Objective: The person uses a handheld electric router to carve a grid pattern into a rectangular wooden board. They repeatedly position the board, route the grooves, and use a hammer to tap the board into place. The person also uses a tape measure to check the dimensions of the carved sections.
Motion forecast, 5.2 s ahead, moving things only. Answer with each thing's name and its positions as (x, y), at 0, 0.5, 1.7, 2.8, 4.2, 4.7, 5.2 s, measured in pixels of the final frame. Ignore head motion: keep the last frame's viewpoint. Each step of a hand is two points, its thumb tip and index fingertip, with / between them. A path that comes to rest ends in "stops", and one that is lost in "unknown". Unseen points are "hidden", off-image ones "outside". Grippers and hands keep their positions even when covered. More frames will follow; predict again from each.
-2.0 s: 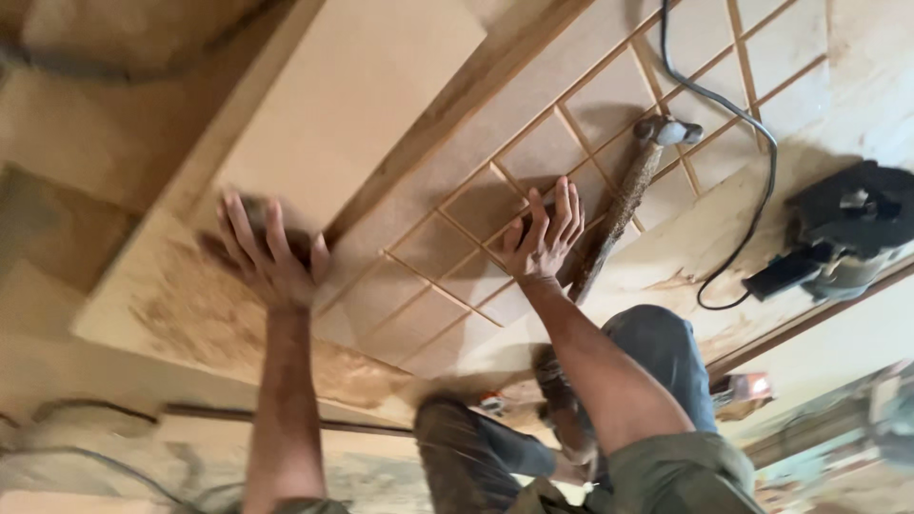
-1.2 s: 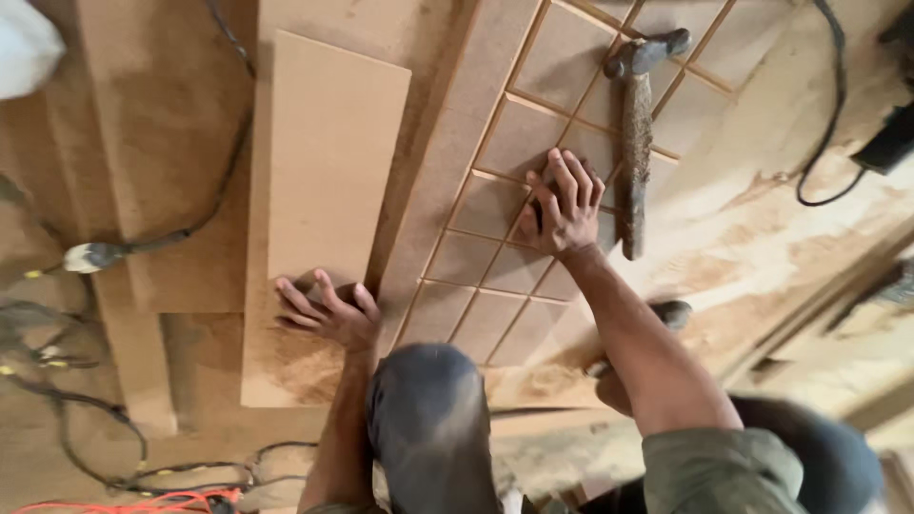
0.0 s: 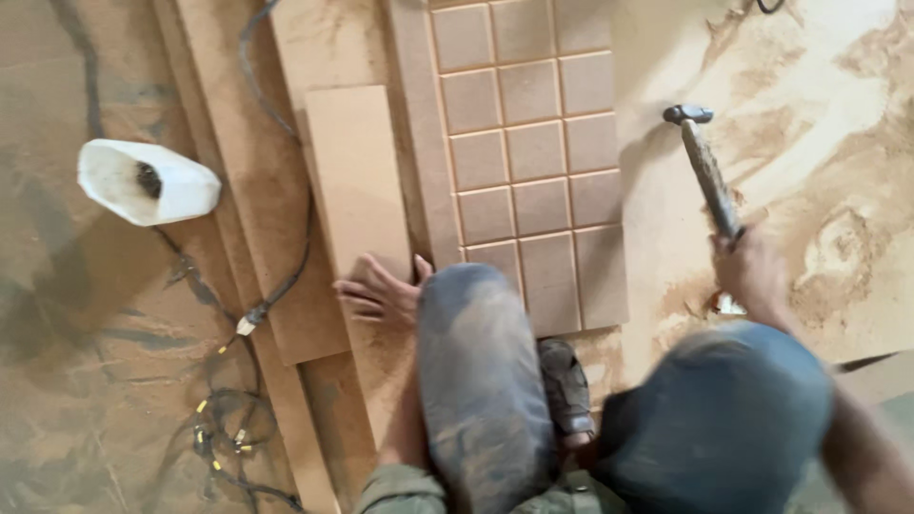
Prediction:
hammer with worn wooden handle: (710, 178) (710, 202) (650, 294) hidden hidden hidden hidden
plain light MDF plank: (360, 193) (348, 162) (507, 84) stops
white and orange tape measure: (728, 303) (728, 303) hidden (557, 253) (595, 221) stops
left hand: (417, 254)/(353, 254) (369, 248)/(288, 221) (550, 313)/(602, 285) (534, 261)/(555, 256) (580, 230)/(585, 228) stops
right hand: (710, 229)/(733, 240) (652, 252)/(685, 252) unknown

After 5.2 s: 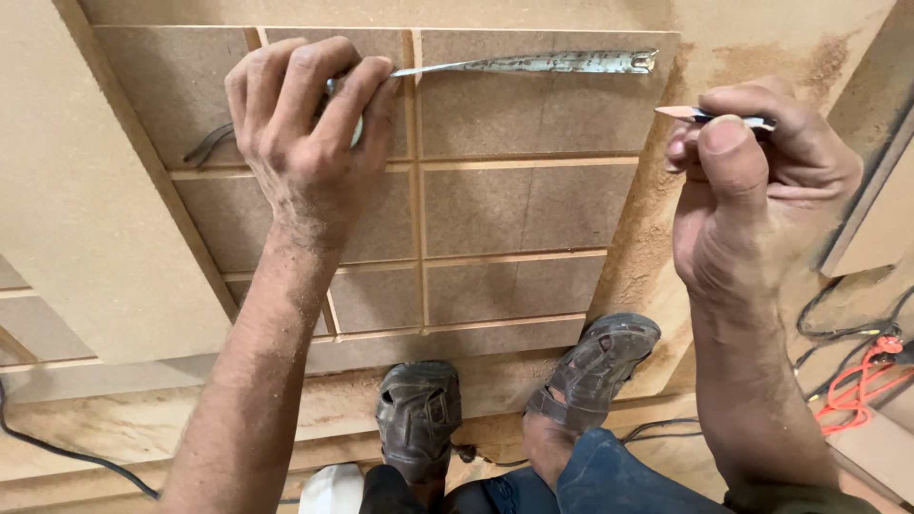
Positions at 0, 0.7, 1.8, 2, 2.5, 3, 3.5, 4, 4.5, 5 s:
white and orange tape measure: (344, 111) (341, 102) (353, 97) (354, 97) (353, 95) (349, 80) (370, 324) (372, 336) (381, 339) (383, 339)
short pencil: (714, 117) (493, 90) (493, 92) (493, 88) (549, 105) (676, 211) (621, 271) (583, 313) (587, 313) (593, 317)
left hand: (383, 82)/(379, 74) (392, 82)/(386, 65) (396, 80)/(390, 68) (400, 80)/(394, 66) (400, 81)/(391, 71) (392, 80)/(387, 71) (406, 305)/(401, 301) (402, 313)/(400, 313) stops
right hand: (720, 131)/(713, 116) (482, 92)/(486, 72) (482, 87)/(481, 75) (483, 85)/(483, 73) (534, 99)/(535, 85) (673, 204)/(676, 195) (637, 308)/(625, 287) (540, 295)/(578, 313) (543, 293)/(580, 310) (544, 298)/(591, 321)

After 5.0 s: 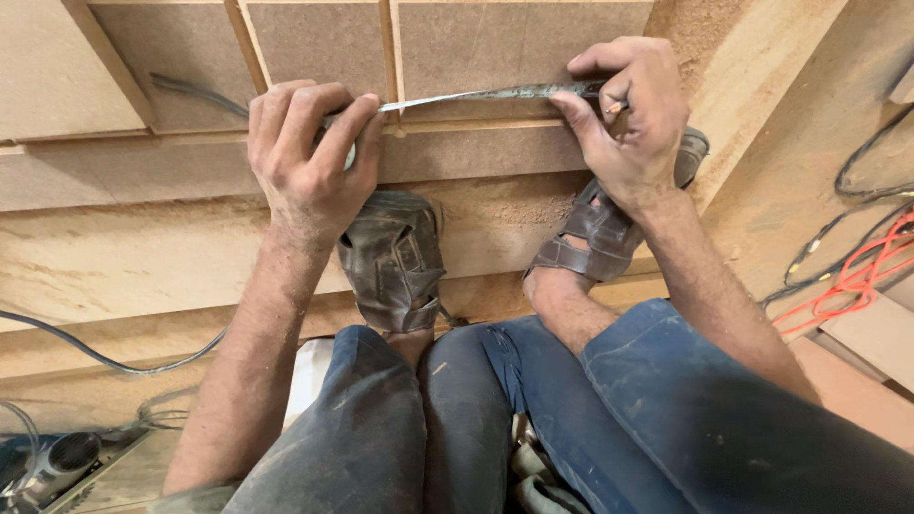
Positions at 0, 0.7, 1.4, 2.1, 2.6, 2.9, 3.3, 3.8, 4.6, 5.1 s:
hammer with worn wooden handle: hidden hidden hidden hidden hidden hidden hidden hidden outside (766, 54)
white and orange tape measure: (340, 140) (344, 142) (348, 126) (357, 125) (357, 124) (356, 124) (357, 124) (270, 169) (372, 246) (418, 282)
short pencil: (618, 109) (703, 81) (460, 127) (457, 119) (460, 119) (473, 127) hidden hidden hidden hidden
left hand: (373, 111)/(370, 104) (373, 117)/(373, 105) (373, 113)/(374, 101) (379, 108)/(378, 102) (379, 111)/(377, 102) (378, 111)/(378, 102) (380, 106)/(374, 95) (302, 128)/(267, 101) (320, 148)/(307, 134) outside
right hand: (554, 92)/(616, 113) (648, 83)/(666, 99) (455, 130)/(452, 113) (451, 119)/(452, 106) (452, 119)/(453, 108) (478, 133)/(479, 123) (681, 111)/(687, 102) (511, 51)/(529, 29) outside (704, 154)/(732, 157)

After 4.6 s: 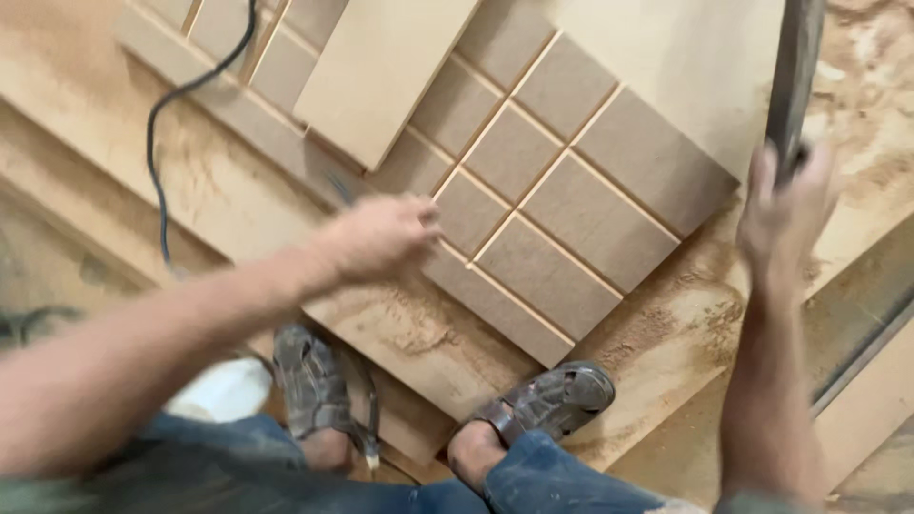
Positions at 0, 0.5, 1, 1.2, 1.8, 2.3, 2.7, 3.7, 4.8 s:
hammer with worn wooden handle: (794, 71) (677, 411) (647, 472) stops
plain light MDF plank: (393, 50) (393, 50) (490, 131) (528, 182) (508, 177) (505, 186) (516, 173) (510, 185) (514, 177)
white and orange tape measure: (396, 323) (397, 370) stops
left hand: (426, 253)/(425, 243) (447, 142)/(389, 36) (448, 162)/(489, 140) (465, 170)/(516, 191) (480, 198)/(476, 167) (515, 182)/(480, 93) (558, 177)/(528, 80) (562, 186)/(503, 82) (557, 178)/(515, 80)
right hand: (766, 160)/(782, 160) (617, 445)/(634, 463) (559, 479)/(599, 480) (448, 383)/(464, 337) (417, 353)/(423, 342) (433, 342)/(447, 326) (459, 310)/(455, 275) (452, 320)/(463, 296) (452, 315)/(461, 295)

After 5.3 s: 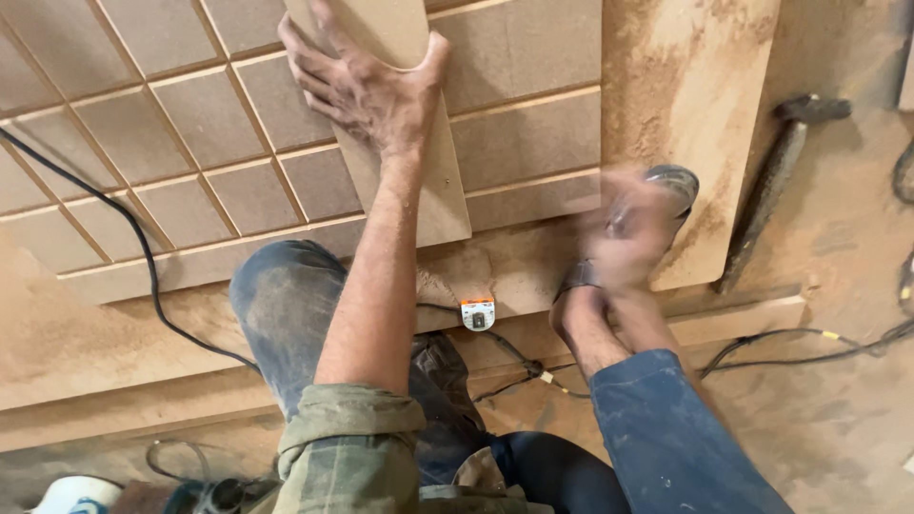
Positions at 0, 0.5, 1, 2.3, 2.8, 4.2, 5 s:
hammer with worn wooden handle: (768, 188) (784, 182) (888, 133) (779, 26) (526, 22) (676, 204) (609, 214)
left hand: (430, 42)/outside (448, 35)/outside (450, 29)/outside (462, 34)/outside (461, 34)/outside (462, 168)/(348, 151) (473, 192)/(370, 181)
right hand: (586, 222)/(608, 202) (774, 202)/(806, 195) (884, 117)/(872, 138) (561, 66)/(581, 32) (519, 72)/(548, 20) (650, 234)/(663, 234) (599, 246)/(622, 211)

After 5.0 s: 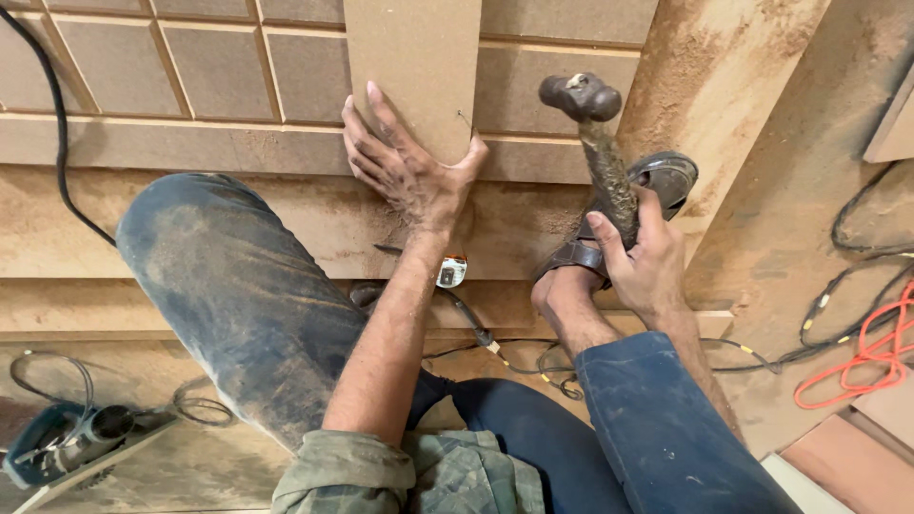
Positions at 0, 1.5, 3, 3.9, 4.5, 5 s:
hammer with worn wooden handle: (611, 186) (581, 149) (700, 232) (689, 254) hidden hidden
left hand: (472, 135)/(368, 87) (492, 130)/(375, 79) (492, 59)/outside outside outside outside
right hand: (594, 217)/(622, 186) (588, 196)/(604, 164) (671, 240)/(675, 257) (660, 255)/(691, 269) (778, 1)/outside outside

